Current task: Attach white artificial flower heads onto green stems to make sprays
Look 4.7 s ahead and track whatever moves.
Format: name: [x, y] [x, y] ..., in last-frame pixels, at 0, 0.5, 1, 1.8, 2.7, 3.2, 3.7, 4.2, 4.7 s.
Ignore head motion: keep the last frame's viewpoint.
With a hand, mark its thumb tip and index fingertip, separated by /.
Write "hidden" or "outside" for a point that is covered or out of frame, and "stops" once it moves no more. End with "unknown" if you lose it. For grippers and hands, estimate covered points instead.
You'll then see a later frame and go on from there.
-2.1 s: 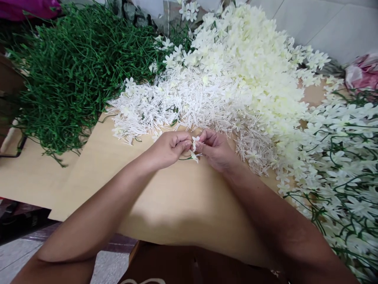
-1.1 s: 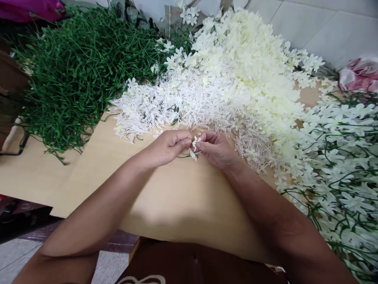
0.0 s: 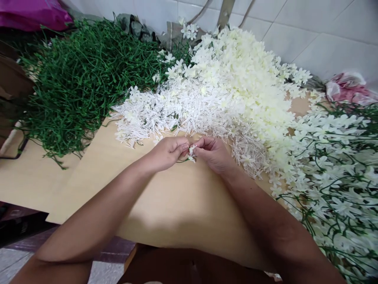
forked green stem: hidden hidden hidden hidden [168, 170] [177, 169] stops
white flower head: hidden hidden hidden hidden hidden hidden hidden [223, 102] [214, 118]
left hand: [194, 146]/[182, 157] [189, 146]/[180, 155] [188, 135]/[188, 144] [185, 131]/[189, 138] [190, 143]/[184, 149] [189, 140]/[189, 140] [211, 113]/[215, 108] [218, 103]/[217, 102] [208, 122]/[210, 116]
right hand: [189, 151]/[195, 150] [186, 149]/[192, 151] outside [178, 75]/[175, 80] [197, 132]/[194, 127] [213, 114]/[211, 118] [237, 111]/[238, 111] [239, 107]/[238, 106] [222, 119]/[223, 120]

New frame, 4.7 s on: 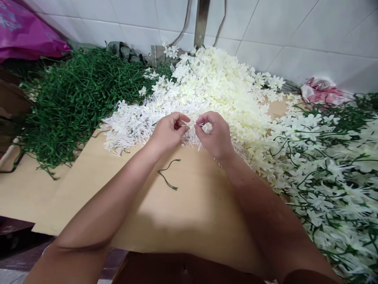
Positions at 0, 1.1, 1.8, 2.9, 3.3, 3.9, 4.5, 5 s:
forked green stem: [161, 174] [161, 174] [161, 174] [162, 167] [161, 169] [166, 165] [158, 173] [157, 176]
white flower head: [191, 125] [186, 129] [189, 133] [182, 147] [182, 147] [181, 149] [180, 153] [179, 158]
left hand: [187, 128]/[189, 122] [184, 135]/[185, 128] [183, 133]/[184, 130] [174, 150]/[172, 149] [176, 150]/[174, 150] [177, 147]/[176, 150] [178, 151]/[171, 161] [177, 156]/[170, 163]
right hand: [199, 125]/[198, 126] [189, 131]/[190, 133] [186, 131]/[194, 131] [180, 149]/[184, 148] [178, 149]/[184, 148] [177, 150]/[185, 149] [175, 156]/[183, 154] [173, 164]/[184, 158]

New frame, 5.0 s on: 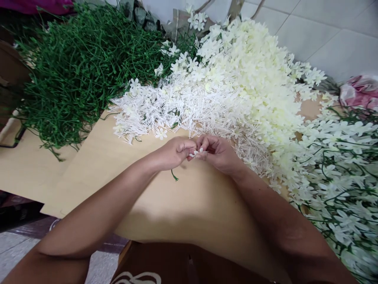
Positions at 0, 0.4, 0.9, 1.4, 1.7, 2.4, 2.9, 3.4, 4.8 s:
forked green stem: [173, 171] [171, 171] [201, 152] [206, 177] stops
white flower head: [196, 153] [195, 153] [223, 141] [236, 178] stops
white flower head: hidden hidden hidden hidden hidden hidden hidden [249, 91] [244, 110]
left hand: [196, 151]/[188, 158] [201, 150]/[187, 159] [198, 150]/[195, 151] [207, 163]/[202, 168] [215, 123]/[216, 119] [238, 118]/[237, 120] [227, 103]/[218, 110] [245, 90]/[245, 91] [248, 115]/[239, 112]
right hand: [195, 161]/[205, 155] [193, 160]/[201, 152] [224, 142]/[229, 144] [221, 131]/[219, 130] [234, 120]/[236, 123] [243, 115]/[246, 115] [272, 103]/[273, 108] [265, 106]/[271, 105] [249, 113]/[252, 115]

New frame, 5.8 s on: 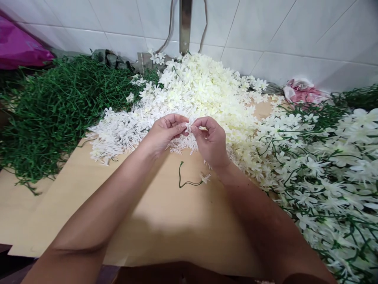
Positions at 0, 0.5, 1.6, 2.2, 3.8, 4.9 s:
forked green stem: [182, 185] [182, 185] [167, 168] [163, 164] [161, 169] hidden
white flower head: [206, 178] [206, 178] [174, 177] [171, 179] [169, 178] hidden
white flower head: [190, 126] [191, 129] [186, 141] [180, 145] [179, 151] hidden
left hand: [193, 127]/[186, 124] [196, 134]/[187, 128] [177, 151]/[177, 151] [179, 146]/[175, 147] [178, 150]/[173, 159] [171, 137]/[175, 143]
right hand: [191, 126]/[194, 129] [189, 128]/[193, 131] [187, 143]/[192, 141] [179, 147]/[185, 147] [174, 155]/[184, 151] [190, 112]/[191, 108]

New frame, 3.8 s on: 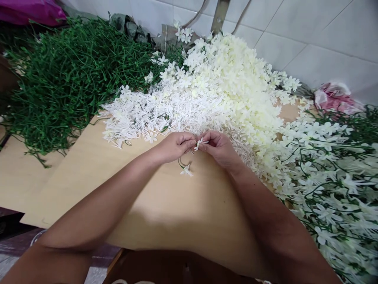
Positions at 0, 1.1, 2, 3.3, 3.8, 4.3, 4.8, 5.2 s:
forked green stem: hidden hidden hidden [212, 117] [205, 142] [204, 149] [189, 176] [181, 180]
forked green stem: hidden hidden hidden hidden [189, 127] [124, 97] hidden hidden
left hand: [197, 143]/[191, 152] [192, 127]/[194, 134] [192, 132]/[195, 139] [141, 61]/[142, 69] [205, 146]/[198, 144] [127, 78]/[123, 84] [194, 160]/[187, 159] [187, 166]/[176, 168]
right hand: [196, 148]/[204, 145] [239, 101]/[233, 96] [176, 61]/[172, 66] [226, 96]/[232, 101] [202, 116]/[213, 122] [212, 132]/[216, 135] [193, 157]/[200, 157] [191, 174]/[196, 170]

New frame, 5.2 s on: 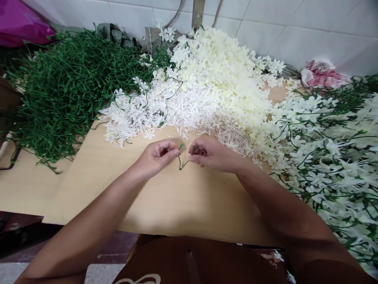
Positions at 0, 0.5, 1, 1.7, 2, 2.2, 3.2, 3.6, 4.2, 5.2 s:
forked green stem: [181, 166] [172, 174] [176, 171] stops
white flower head: hidden hidden hidden [216, 118] [208, 123] [205, 126] [202, 129] [201, 128] [200, 129] [203, 131]
left hand: [184, 152]/[175, 157] [170, 158]/[169, 163] [199, 128]/[201, 130] [213, 118]/[212, 119] [205, 126]/[205, 120] [205, 131]/[204, 126] [200, 134]/[200, 125] [200, 135]/[201, 126] [201, 136]/[201, 126] [200, 132]/[197, 130]
right hand: [189, 160]/[194, 157] [173, 133]/[169, 136] [240, 118]/[237, 115] [227, 124]/[228, 124] [214, 128]/[216, 130] [210, 129]/[212, 132] [204, 129]/[207, 132] [203, 128]/[208, 131] [203, 131]/[207, 135] [200, 131]/[208, 133]

